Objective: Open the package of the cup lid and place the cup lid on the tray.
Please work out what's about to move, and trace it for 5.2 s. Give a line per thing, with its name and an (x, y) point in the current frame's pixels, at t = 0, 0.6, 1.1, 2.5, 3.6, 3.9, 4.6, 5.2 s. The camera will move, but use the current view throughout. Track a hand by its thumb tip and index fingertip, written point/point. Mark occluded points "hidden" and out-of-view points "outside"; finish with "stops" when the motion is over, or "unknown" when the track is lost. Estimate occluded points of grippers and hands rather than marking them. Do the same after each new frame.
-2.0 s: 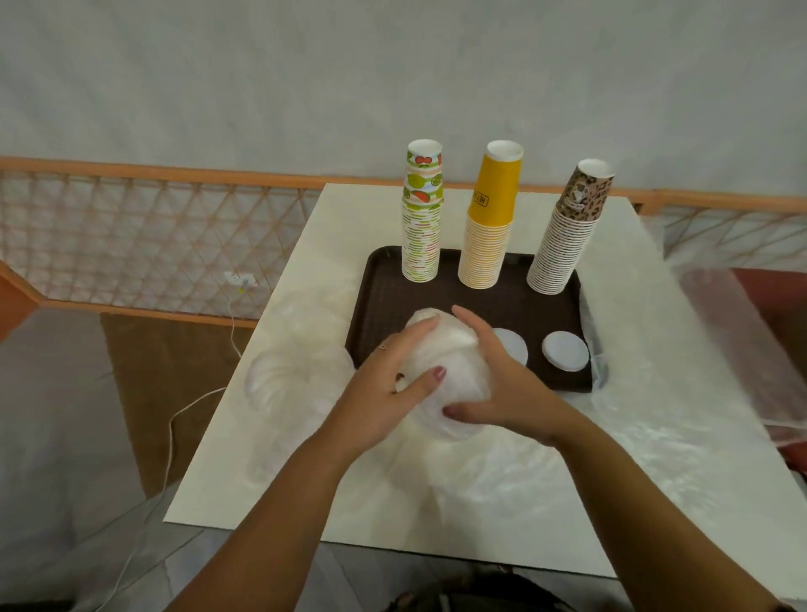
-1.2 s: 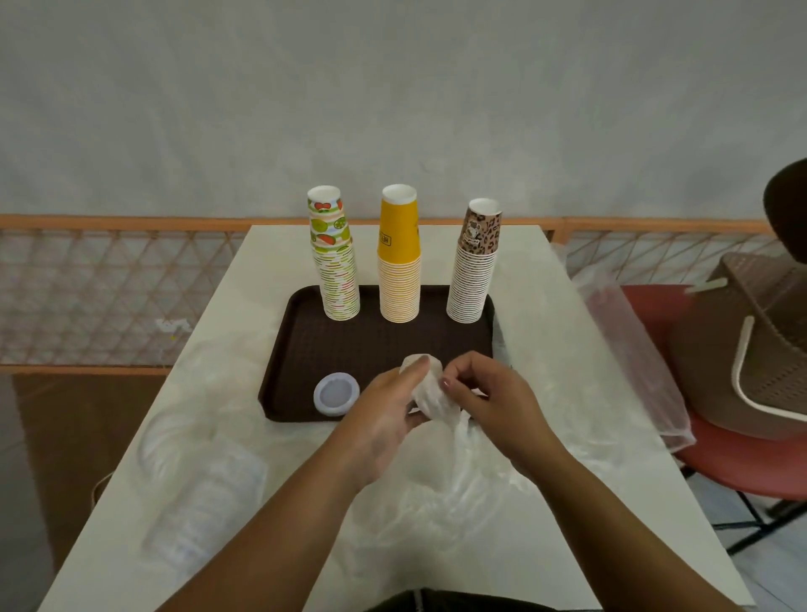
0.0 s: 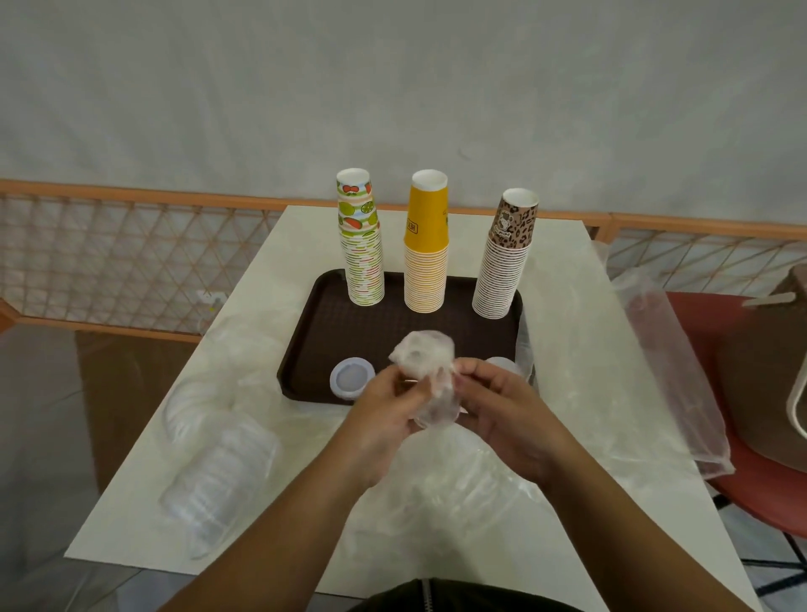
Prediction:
clear plastic lid bag: (429, 385) (441, 382) (447, 399) (437, 460) (429, 454) (429, 453) (421, 445) (411, 447)
stack of small white lids: (435, 454) (442, 444) (439, 449) (437, 458) (425, 453) (420, 451) (415, 445) (434, 430)
left hand: (441, 371)/(443, 370) (434, 366)/(442, 358) (424, 390)/(419, 375) (381, 446)/(394, 420) (417, 486)/(409, 482) (418, 496)/(405, 476) (420, 484)/(398, 412) (382, 440)/(399, 420)
right hand: (450, 375)/(432, 372) (464, 355)/(447, 358) (478, 348)/(455, 358) (477, 439)/(483, 433) (442, 493)/(443, 486) (449, 476)/(463, 470) (403, 472)/(434, 401) (413, 454)/(454, 403)

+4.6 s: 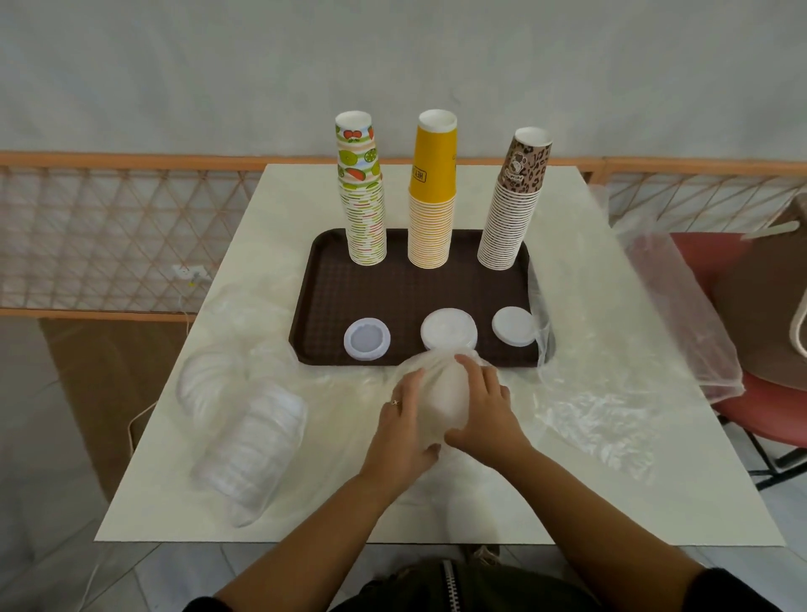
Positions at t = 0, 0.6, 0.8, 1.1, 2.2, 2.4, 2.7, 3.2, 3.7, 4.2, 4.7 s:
clear plastic lid bag: (444, 397) (435, 400) (413, 406) (438, 415) (424, 426) stops
stack of small white lids: (444, 397) (466, 380) (463, 396) (510, 349) (442, 320) (439, 321) (445, 310) (459, 295) (462, 295) (443, 289) (439, 275)
left hand: (452, 434)/(422, 367) (411, 396)/(424, 375) (375, 380)/(387, 364) (367, 405)/(377, 377) (455, 345)/(424, 284) (445, 342)/(415, 283) (438, 320)/(410, 273) (391, 341)/(367, 298) (427, 320)/(396, 248) (455, 309)/(450, 253) (423, 260)/(410, 218)
right hand: (435, 424)/(458, 354) (447, 405)/(482, 352) (452, 401)/(471, 361) (499, 349)/(510, 319) (452, 300)/(434, 290) (434, 314)/(423, 305) (444, 300)/(424, 306) (473, 282)/(446, 291) (473, 279)/(448, 292) (448, 262)/(418, 281) (442, 248)/(424, 266)

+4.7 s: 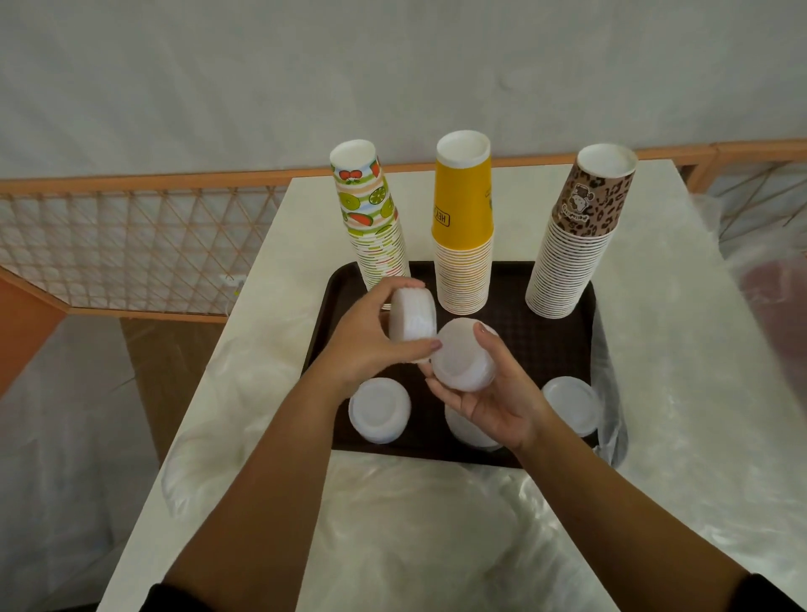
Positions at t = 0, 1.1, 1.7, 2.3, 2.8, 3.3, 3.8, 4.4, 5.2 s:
stack of small white lids: (463, 355) (418, 360) (381, 400) (372, 394) (376, 408) stops
short stack of small white lids: (412, 318) (388, 335) (388, 335) (388, 335) (387, 334) (391, 341) stops
clear plastic lid bag: (215, 571) (215, 571) (215, 571) (215, 571) (215, 571) (215, 571) (226, 557) (240, 541) (272, 512)
stack of large white lids: (214, 574) (214, 574) (214, 574) (214, 574) (214, 574) (214, 574) (227, 553) (243, 528) (262, 524)
left hand: (438, 343)/(422, 286) (398, 337)/(397, 331) (362, 378)/(358, 365) (335, 367)/(348, 372) (336, 373)/(341, 373) (366, 422)/(351, 401) (267, 532)/(205, 494) (269, 560)/(211, 470) (229, 458)/(311, 450)
right hand: (465, 328)/(447, 333) (425, 336)/(418, 337) (386, 381)/(399, 376) (354, 411)/(372, 340) (371, 345)/(400, 296) (378, 399)/(382, 367) (275, 550)/(273, 495) (261, 539)/(275, 495) (358, 517)/(338, 558)

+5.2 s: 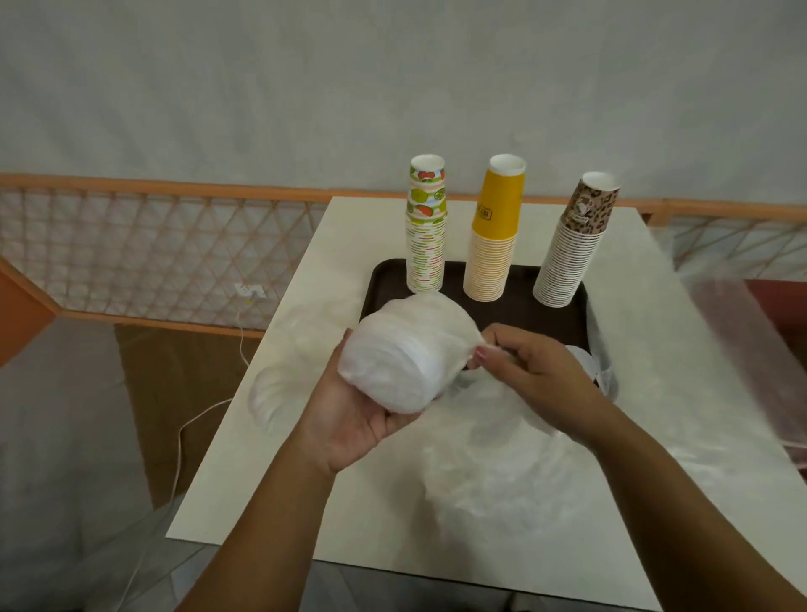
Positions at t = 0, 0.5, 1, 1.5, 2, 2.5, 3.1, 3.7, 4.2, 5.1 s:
clear plastic lid bag: (410, 351) (630, 406) (603, 409) (610, 392) (581, 396) (551, 411) (523, 432) (503, 444) (485, 442) (490, 444)
stack of large white lids: (403, 357) (633, 432) (607, 422) (609, 451) (577, 456) (550, 460) (531, 457) (507, 446) (489, 440) (489, 440)
left hand: (363, 333)/(413, 339) (628, 412)/(583, 311) (557, 444)/(564, 367) (565, 421)/(535, 356) (560, 389)/(561, 397) (504, 422)/(477, 403) (444, 422)/(434, 412) (437, 422)/(442, 429) (429, 418)/(429, 418) (499, 479)/(457, 405)
right hand: (472, 347)/(465, 364) (576, 335)/(593, 352) (588, 366)/(654, 392) (592, 355)/(576, 345) (548, 399)/(548, 363) (596, 389)/(573, 375) (580, 391)/(558, 399) (548, 410)/(544, 414) (523, 408)/(524, 407) (477, 447)/(499, 391)

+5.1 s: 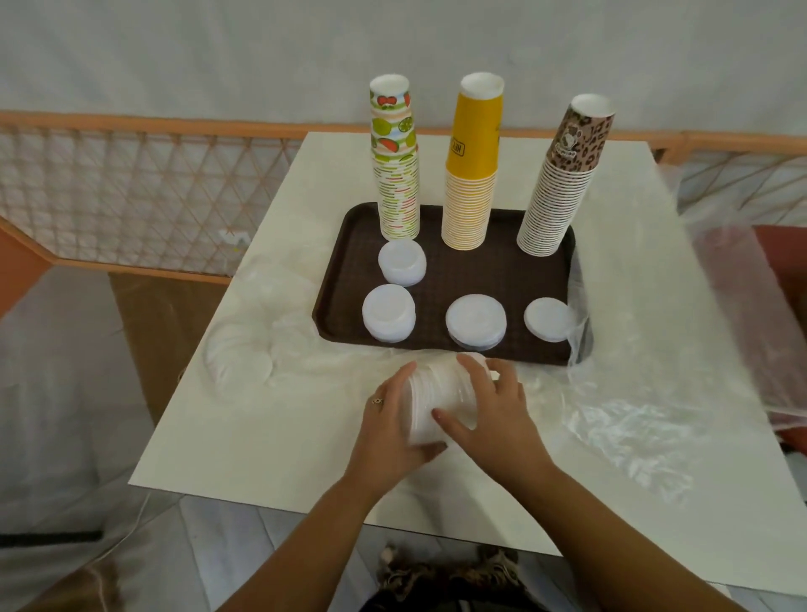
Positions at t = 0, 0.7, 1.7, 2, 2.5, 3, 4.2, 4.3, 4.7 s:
clear plastic lid bag: (444, 404) (441, 418) (409, 363) (411, 360) (407, 361) (376, 368) (386, 379) (389, 380) (384, 385)
stack of large white lids: (441, 400) (442, 399) (533, 389) (531, 383) stops
left hand: (454, 438)/(416, 363) (452, 452)/(411, 374) (360, 346)/(369, 330) (371, 345)/(379, 331) (363, 349)/(369, 329) (325, 348)/(329, 333) (332, 392)/(356, 352) (343, 407)/(379, 365) (359, 404)/(363, 368)
right hand: (429, 407)/(460, 349) (432, 411)/(458, 347) (540, 394)/(536, 367) (538, 379)/(538, 362) (614, 386)/(617, 379) (434, 367)/(423, 359) (430, 374)/(415, 356) (422, 380)/(411, 346) (397, 394)/(412, 354)

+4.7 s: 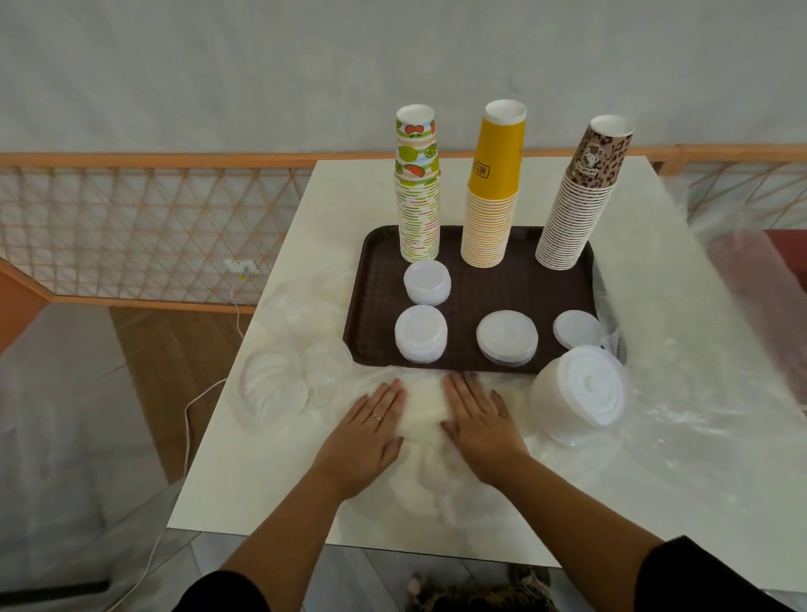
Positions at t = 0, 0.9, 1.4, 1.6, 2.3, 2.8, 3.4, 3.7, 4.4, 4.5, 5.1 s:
clear plastic lid bag: (424, 406) (410, 350) stops
stack of large white lids: (579, 395) (579, 395) (570, 394) (574, 387) (606, 289) (533, 273) (524, 291) (508, 292) (505, 331) (506, 331) (514, 321)
short stack of large white lids: hidden hidden hidden hidden hidden hidden hidden (545, 288) (497, 281) (494, 286) (520, 272)
left hand: (400, 427)/(399, 391) (589, 350)/(570, 332) (550, 347)/(543, 359) (540, 346)/(543, 350) (578, 268)/(544, 255) (553, 288)/(520, 231) (535, 290)/(498, 257) (528, 300)/(492, 265) (524, 358)/(504, 296) (528, 356)/(503, 293) (542, 346)/(537, 339)
right hand: (439, 415)/(447, 374) (556, 431)/(563, 336) (549, 430)/(543, 347) (556, 423)/(547, 336) (593, 288)/(582, 247) (535, 251)/(508, 263) (534, 264)/(525, 269) (553, 270)/(558, 272) (513, 269)/(514, 267) (514, 270)/(515, 269) (545, 413)/(544, 331)

